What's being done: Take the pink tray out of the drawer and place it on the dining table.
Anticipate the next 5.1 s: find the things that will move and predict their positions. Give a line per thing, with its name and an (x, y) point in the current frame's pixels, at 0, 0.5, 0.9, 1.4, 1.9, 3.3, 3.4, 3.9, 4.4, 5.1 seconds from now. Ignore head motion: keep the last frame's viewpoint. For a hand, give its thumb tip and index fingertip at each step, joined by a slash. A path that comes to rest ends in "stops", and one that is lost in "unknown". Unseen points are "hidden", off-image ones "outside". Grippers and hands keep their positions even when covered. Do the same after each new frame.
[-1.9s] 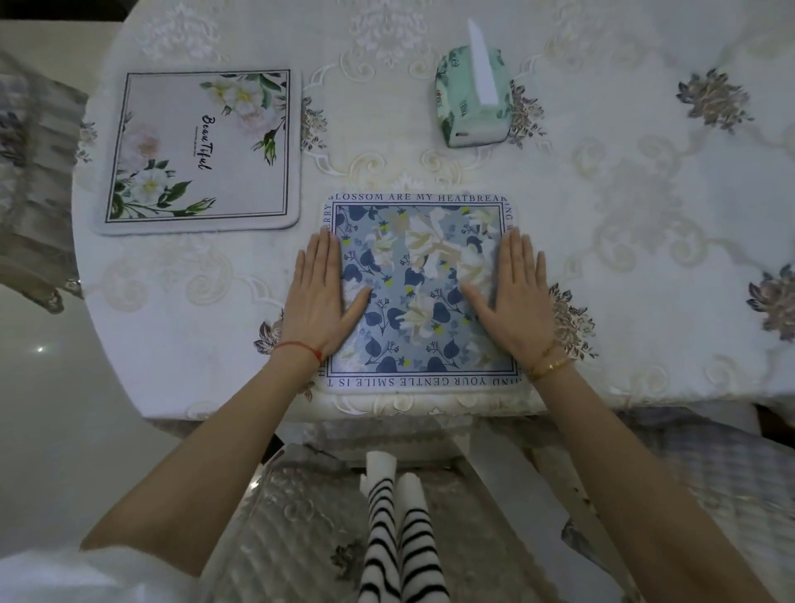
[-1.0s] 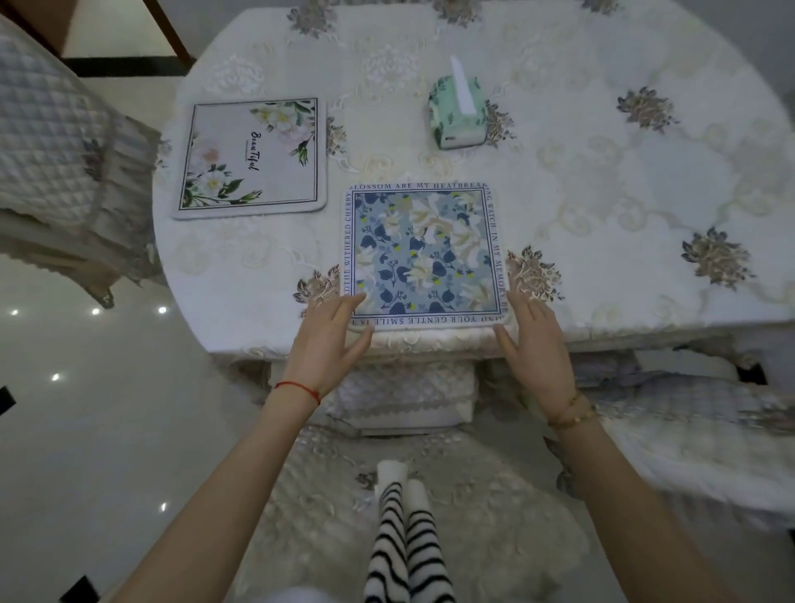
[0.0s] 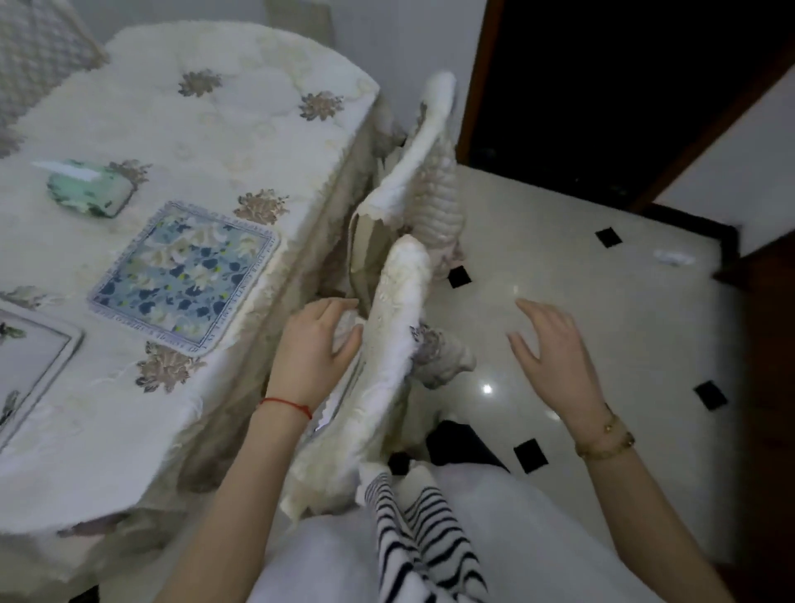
left hand: (358, 326)/(355, 307) (604, 448)/(603, 420) outside outside outside outside outside outside outside outside
right hand: (512, 337)/(521, 309) outside/(775, 594) outside outside outside outside outside outside outside outside

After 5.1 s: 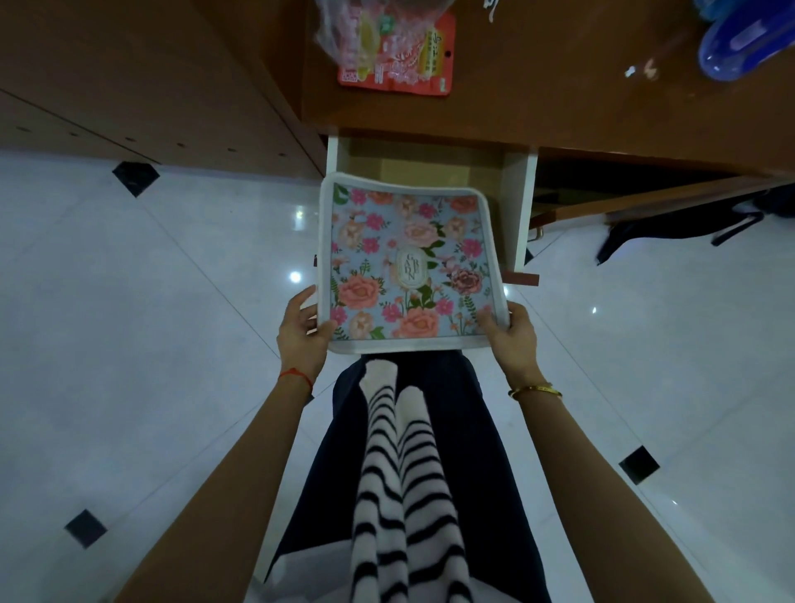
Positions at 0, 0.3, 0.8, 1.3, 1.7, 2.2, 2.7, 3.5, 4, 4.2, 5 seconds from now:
pink floral tray: (410, 265) (410, 264) (446, 225) (474, 164) (410, 431) outside outside outside outside outside outside
left hand: (332, 326)/(316, 292) (343, 322)/(329, 296) (327, 299)/(318, 252) (179, 393)/(110, 279) outside outside outside outside outside outside outside
right hand: (483, 313)/(495, 306) (481, 303)/(495, 294) (546, 303)/(576, 282) (728, 356)/outside unknown

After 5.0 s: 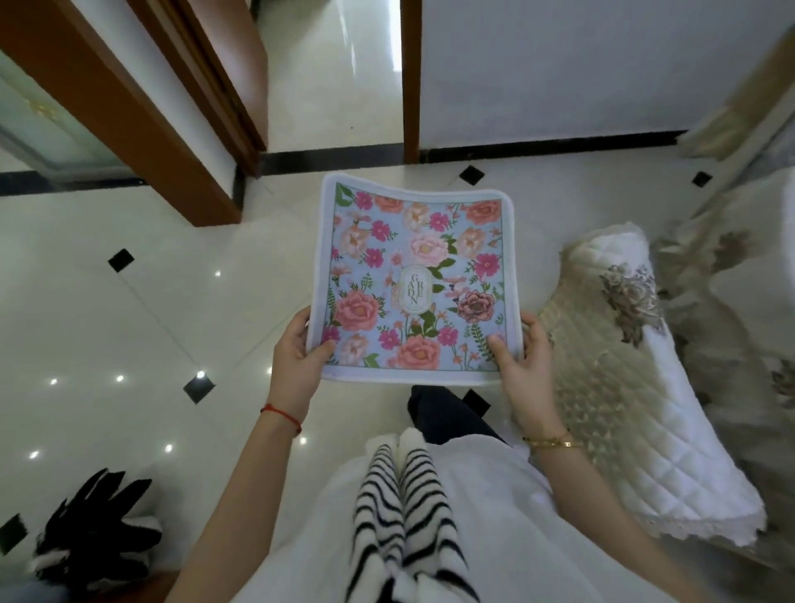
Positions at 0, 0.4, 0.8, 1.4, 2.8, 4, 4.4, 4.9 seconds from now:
pink floral tray: (415, 282) (475, 152) (562, 65) outside outside outside outside outside
left hand: (337, 342)/(331, 307) (400, 176)/(404, 149) (491, 66)/(494, 45) outside outside outside outside outside
right hand: (488, 332)/(505, 316) (528, 194)/(547, 183) (603, 100)/(623, 97) (740, 20)/(764, 26) outside outside outside outside

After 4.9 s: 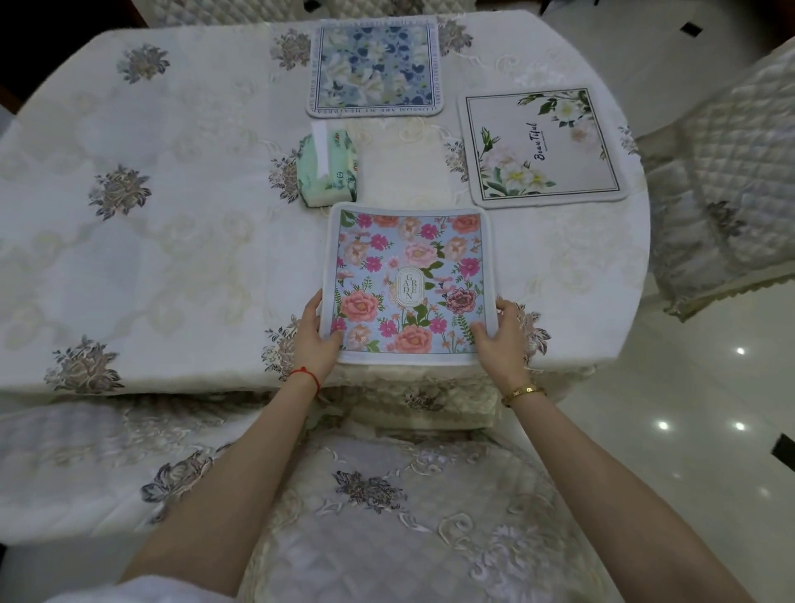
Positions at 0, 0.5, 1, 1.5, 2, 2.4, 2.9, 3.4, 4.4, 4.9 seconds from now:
pink floral tray: (409, 283) (398, 282) (383, 279) stops
left hand: (340, 332)/(324, 292) (328, 328)/(310, 290) (317, 328)/(293, 291) (313, 329)/(288, 300) (312, 333)/(290, 306) (311, 308)/(293, 282) (347, 243)/(337, 214) (346, 246)/(335, 215) (355, 327)/(331, 287) (346, 336)/(310, 297)
right hand: (474, 323)/(490, 305) (460, 320)/(477, 302) (448, 314)/(465, 295) (447, 315)/(470, 287) (447, 317)/(467, 291) (448, 300)/(464, 273) (377, 240)/(387, 210) (418, 245)/(442, 214) (402, 322)/(423, 282) (421, 330)/(444, 289)

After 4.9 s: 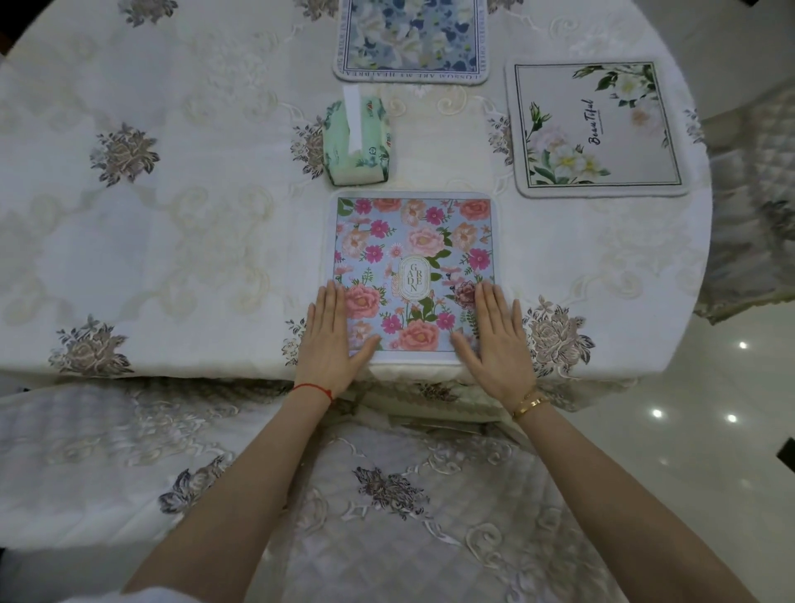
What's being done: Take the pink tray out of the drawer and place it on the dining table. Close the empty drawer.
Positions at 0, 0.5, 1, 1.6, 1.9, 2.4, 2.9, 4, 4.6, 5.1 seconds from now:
left hand: (374, 333)/(336, 287) (391, 242)/(378, 199) (389, 241)/(367, 197) (385, 300)/(349, 253) (386, 301)/(347, 252) (385, 347)/(349, 299) (374, 340)/(351, 292) (685, 559)/(665, 510) outside outside
right hand: (457, 331)/(484, 287) (407, 239)/(421, 201) (428, 240)/(458, 201) (420, 292)/(447, 246) (445, 306)/(476, 256) (421, 336)/(450, 286) (496, 349)/(522, 312) outside outside outside

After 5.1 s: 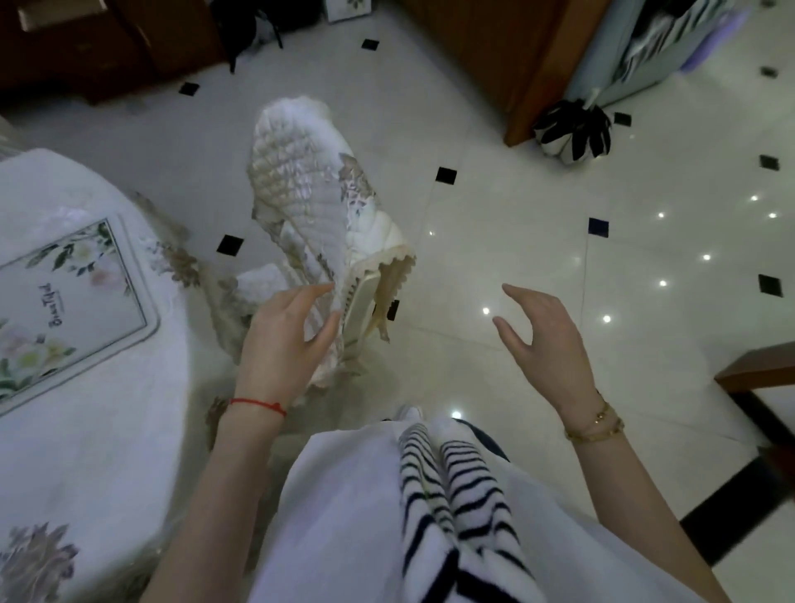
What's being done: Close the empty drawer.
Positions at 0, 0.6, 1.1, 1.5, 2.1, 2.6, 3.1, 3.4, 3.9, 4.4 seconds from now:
left hand: (335, 315)/(327, 289) (398, 116)/(385, 104) (366, 47)/(352, 41) outside outside outside outside outside outside outside
right hand: (498, 321)/(508, 290) (510, 100)/(509, 79) (452, 13)/outside outside outside outside outside outside outside outside

